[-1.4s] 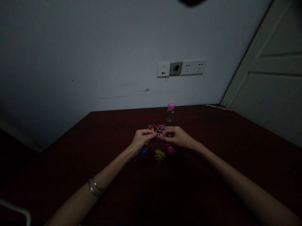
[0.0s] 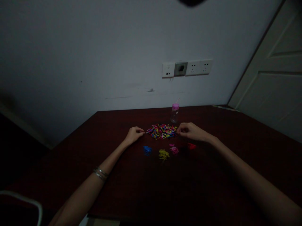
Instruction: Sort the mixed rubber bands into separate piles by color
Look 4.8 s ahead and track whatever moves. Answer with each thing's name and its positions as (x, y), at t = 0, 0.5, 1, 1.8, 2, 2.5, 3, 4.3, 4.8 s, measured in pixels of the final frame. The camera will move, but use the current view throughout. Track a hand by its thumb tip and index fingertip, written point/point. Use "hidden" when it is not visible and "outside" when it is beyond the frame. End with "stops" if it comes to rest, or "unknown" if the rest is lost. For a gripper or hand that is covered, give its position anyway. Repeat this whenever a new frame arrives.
pink rubber band: hidden (146, 131) (144, 129) (163, 139) (164, 140) (172, 145) hidden hidden hidden
pink rubber band: hidden hidden hidden hidden hidden hidden hidden (149, 125) (167, 135)
left hand: (144, 133)/(144, 132) (145, 132)/(146, 133) (141, 129)/(142, 130) (161, 139)/(162, 142) (162, 140)/(162, 141) (150, 130)/(151, 131) (149, 131)/(149, 132) (147, 126)/(148, 127) (164, 135)/(165, 136)
right hand: (180, 133)/(178, 135) (179, 134)/(177, 135) (178, 134)/(177, 135) (166, 140)/(165, 140) (167, 139)/(166, 141) (175, 145)/(174, 146) (175, 145)/(174, 145) (177, 133)/(176, 135) (169, 136)/(168, 136)

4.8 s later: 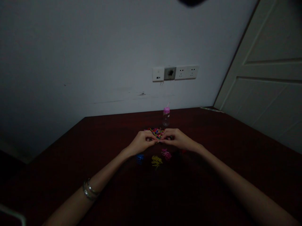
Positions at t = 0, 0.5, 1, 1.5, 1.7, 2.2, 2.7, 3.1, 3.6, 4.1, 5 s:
pink rubber band: (159, 141) (164, 150) hidden hidden hidden hidden hidden hidden hidden hidden hidden
red rubber band: hidden hidden hidden hidden (143, 139) (143, 139) (148, 136) (157, 141) (170, 133) (184, 147) hidden
left hand: (156, 141)/(158, 142) (146, 133)/(146, 134) (142, 138)/(143, 139) (142, 140)/(143, 140) (142, 140)/(143, 141) (142, 140)/(142, 142) (146, 137)/(148, 138) (155, 143)/(157, 144) (150, 136)/(151, 136) (145, 134)/(145, 135) (140, 141)/(140, 140)
right hand: (162, 142)/(161, 142) (167, 151)/(165, 152) (170, 141)/(168, 142) (171, 139)/(169, 141) (171, 140)/(168, 141) (170, 139)/(168, 141) (166, 139)/(164, 139) (160, 143)/(158, 142) (172, 134)/(172, 135) (186, 147)/(186, 148) (186, 143)/(185, 144)

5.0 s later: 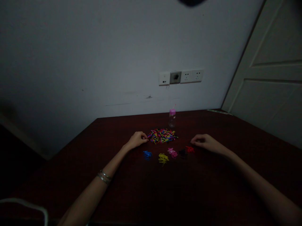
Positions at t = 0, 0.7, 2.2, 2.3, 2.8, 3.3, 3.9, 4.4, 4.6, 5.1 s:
black rubber band: hidden (147, 135) (185, 148) (184, 151) hidden hidden hidden hidden hidden hidden
blue rubber band: hidden hidden hidden hidden hidden hidden (151, 139) (158, 139) (162, 141) (162, 144)
left hand: (148, 140)/(147, 140) (145, 135)/(146, 136) (155, 137)/(155, 137) (154, 136)/(154, 137) (152, 137)/(153, 137) (149, 140)/(150, 140) (150, 139)/(151, 139) (156, 138)/(157, 140) (160, 142)/(161, 143) (159, 145)/(161, 147)
right hand: (193, 143)/(191, 144) (192, 144)/(191, 145) (187, 147)/(187, 149) (187, 150)/(187, 151) (187, 153)/(187, 153) (188, 147)/(187, 148) (187, 147)/(187, 149) (176, 143)/(174, 143) (167, 142)/(166, 140) (164, 144)/(163, 144)

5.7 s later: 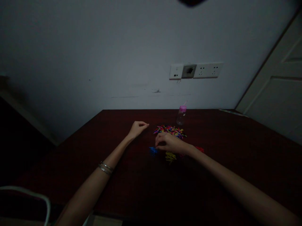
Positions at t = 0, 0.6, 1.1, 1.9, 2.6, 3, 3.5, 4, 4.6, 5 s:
pink rubber band: hidden hidden (154, 133) (155, 126) (177, 139) (179, 142) (183, 158) (182, 160) stops
left hand: (149, 124)/(149, 127) (149, 128)/(149, 129) (152, 134)/(152, 134) (155, 127)/(154, 127) (176, 139)/(176, 140) (173, 137)/(173, 138) (152, 127)/(151, 129) (152, 134)/(151, 133) stops
right hand: (158, 148)/(156, 148) (169, 139)/(168, 140) (196, 137)/(194, 137) (196, 137)/(194, 137) (182, 142)/(179, 138) (183, 144)/(181, 144) (187, 158)/(184, 157) (187, 149)/(187, 150) stops

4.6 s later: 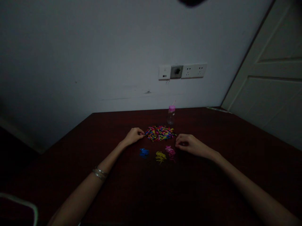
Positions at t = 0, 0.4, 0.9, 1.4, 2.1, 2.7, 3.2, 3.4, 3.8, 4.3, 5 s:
yellow rubber band: hidden (145, 135) (144, 131) (148, 131) (165, 146) (162, 161) hidden hidden hidden hidden hidden
black rubber band: hidden hidden hidden hidden hidden hidden hidden hidden (142, 132) (165, 141) (181, 148)
left hand: (144, 135)/(145, 135) (143, 136)/(145, 135) (141, 133)/(143, 133) (147, 132)/(148, 133) (163, 146)/(164, 145) (144, 129)/(144, 131) (141, 133)/(142, 134) (141, 133)/(140, 133) (140, 133)/(141, 133) (163, 141)/(163, 143) (157, 136)/(157, 136)
right hand: (177, 146)/(177, 148) (177, 146)/(177, 147) (178, 146)/(177, 147) (175, 144)/(171, 141) (170, 148)/(166, 146) (166, 162)/(162, 159) (176, 145)/(172, 144) (180, 140)/(177, 140) (181, 139)/(178, 139) (175, 145)/(170, 139) (183, 148)/(183, 151)

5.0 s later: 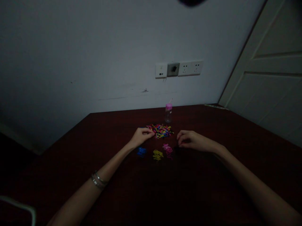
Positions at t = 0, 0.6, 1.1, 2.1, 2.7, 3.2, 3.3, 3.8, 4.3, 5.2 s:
red rubber band: hidden hidden hidden (144, 133) (151, 132) (167, 145) (167, 145) (182, 139) (184, 142) hidden
left hand: (154, 135)/(154, 135) (142, 129)/(143, 129) (142, 134)/(143, 134) (142, 133)/(144, 134) (149, 132)/(151, 133) (165, 146)/(166, 148) (165, 146)/(167, 148) (146, 130)/(147, 131) (142, 129)/(143, 130) (141, 132)/(143, 132)
right hand: (180, 146)/(180, 148) (180, 147)/(177, 148) (179, 139)/(179, 141) (179, 139)/(179, 141) (177, 137)/(174, 137) (170, 145)/(168, 146) (170, 145)/(169, 146) (185, 138)/(183, 139) (186, 142)/(184, 141) (175, 131)/(172, 130)

